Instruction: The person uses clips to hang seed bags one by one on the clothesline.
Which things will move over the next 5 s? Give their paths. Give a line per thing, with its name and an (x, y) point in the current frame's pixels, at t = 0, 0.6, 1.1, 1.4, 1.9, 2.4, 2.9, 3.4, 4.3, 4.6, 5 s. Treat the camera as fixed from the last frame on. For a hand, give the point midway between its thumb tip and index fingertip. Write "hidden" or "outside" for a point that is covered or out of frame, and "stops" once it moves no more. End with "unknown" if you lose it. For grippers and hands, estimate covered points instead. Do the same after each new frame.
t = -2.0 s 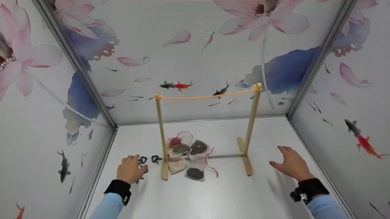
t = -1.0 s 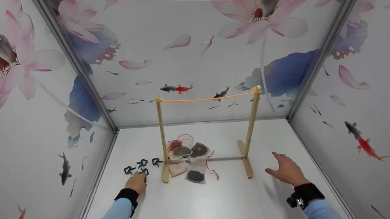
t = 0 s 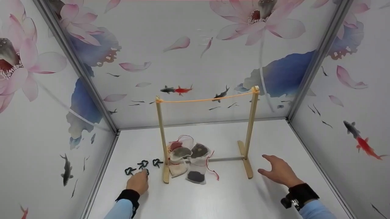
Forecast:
dark green plastic clip: (146, 173) (163, 167) (186, 160) (198, 152) (208, 151) (210, 154) (218, 156) (220, 159) (219, 161) (218, 159) (213, 154)
left hand: (150, 176) (172, 168) (193, 160) (205, 152) (214, 151) (211, 149) (187, 151) (181, 161) (183, 152) (183, 149) (184, 142)
right hand: (262, 164) (251, 158) (239, 154) (228, 153) (216, 155) (218, 156) (227, 158) (229, 161) (227, 163) (227, 162) (222, 156)

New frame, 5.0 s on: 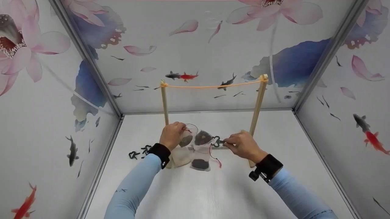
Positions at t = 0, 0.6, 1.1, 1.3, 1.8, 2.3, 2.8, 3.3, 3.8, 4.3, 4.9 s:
dark green plastic clip: (218, 142) (204, 109) (185, 86) (182, 87) (179, 88) (181, 92) (188, 103) stops
mesh bag of green seeds: (185, 139) (182, 119) (174, 108) (174, 107) (175, 105) (178, 107) (190, 116) stops
left hand: (188, 129) (183, 104) (175, 89) (176, 88) (177, 85) (178, 90) (179, 95) (162, 102) (149, 124) (143, 151) (141, 160)
right hand: (226, 144) (216, 113) (197, 89) (195, 89) (190, 89) (187, 94) (200, 106) (221, 116) (230, 128) (238, 142) (241, 146)

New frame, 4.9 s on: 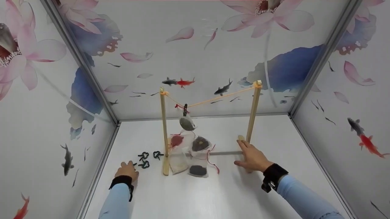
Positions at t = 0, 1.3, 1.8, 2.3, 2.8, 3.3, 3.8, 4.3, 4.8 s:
dark green plastic clip: (133, 165) (157, 152) (191, 147) (203, 157) (209, 164) (211, 166) (220, 164) (217, 164) (214, 155)
mesh bag of black seeds: (198, 169) (198, 169) (198, 169) (198, 169) (198, 169) (198, 169) (200, 182) (200, 183) (201, 160)
left hand: (138, 167) (162, 155) (196, 151) (205, 159) (207, 166) (207, 166) (202, 170) (202, 170) (205, 156)
right hand: (238, 151) (226, 155) (212, 155) (210, 160) (213, 167) (222, 169) (229, 168) (227, 167) (225, 155)

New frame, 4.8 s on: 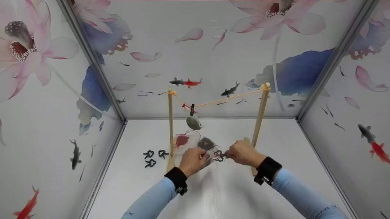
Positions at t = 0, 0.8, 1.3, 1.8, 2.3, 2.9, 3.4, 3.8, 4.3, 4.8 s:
dark green plastic clip: (219, 156) (213, 103) (205, 102) (202, 105) (202, 106) (202, 110) stops
dark green plastic clip: (151, 162) (151, 162) (151, 162) (151, 162) (151, 162) (151, 162) (151, 162) (151, 162) (154, 160) (157, 157)
mesh bag of black seeds: (207, 160) (206, 126) (200, 125) (199, 127) (202, 125) stops
left hand: (210, 157) (204, 116) (198, 113) (198, 110) (200, 115) (168, 116) (159, 128) (158, 143) (159, 166) (159, 168)
right hand: (230, 156) (228, 106) (218, 99) (214, 103) (211, 108) (234, 132) (246, 139) (249, 150) (247, 159) (246, 163)

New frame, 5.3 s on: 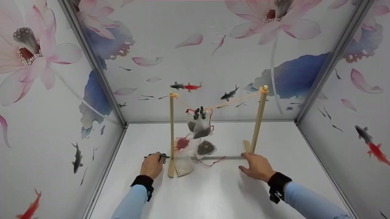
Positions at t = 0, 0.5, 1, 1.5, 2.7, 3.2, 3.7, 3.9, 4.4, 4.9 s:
dark green plastic clip: (162, 158) (181, 151) (199, 150) (213, 152) (220, 158) (222, 159) (222, 159) (221, 160) (221, 157) (213, 132)
mesh bag of white seeds: (184, 167) (184, 167) hidden hidden (189, 170) (188, 183) (190, 189) (190, 191) (183, 171) (178, 140)
left hand: (167, 158) (186, 149) (205, 149) (214, 146) (190, 173) (183, 172) (186, 178) (187, 178) (187, 162) (176, 133)
right hand: (243, 161) (235, 159) (220, 153) (215, 154) (230, 162) (230, 163) (230, 163) (229, 163) (230, 159) (224, 134)

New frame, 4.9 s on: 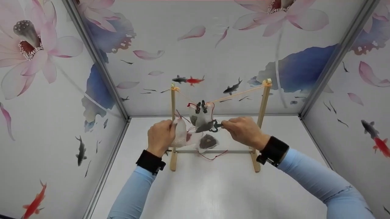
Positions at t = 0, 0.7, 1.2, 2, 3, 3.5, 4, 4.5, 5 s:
dark green plastic clip: (215, 126) (197, 96) (191, 97) (192, 101) stops
mesh bag of white seeds: (180, 134) (183, 114) (186, 115) (189, 117) (187, 120) stops
left hand: (177, 127) (184, 106) (188, 104) (190, 106) (161, 116) (162, 138) (161, 160) (160, 161) (156, 165)
right hand: (226, 128) (209, 98) (203, 98) (201, 103) (235, 125) (244, 137) (248, 150) (246, 152) (244, 155)

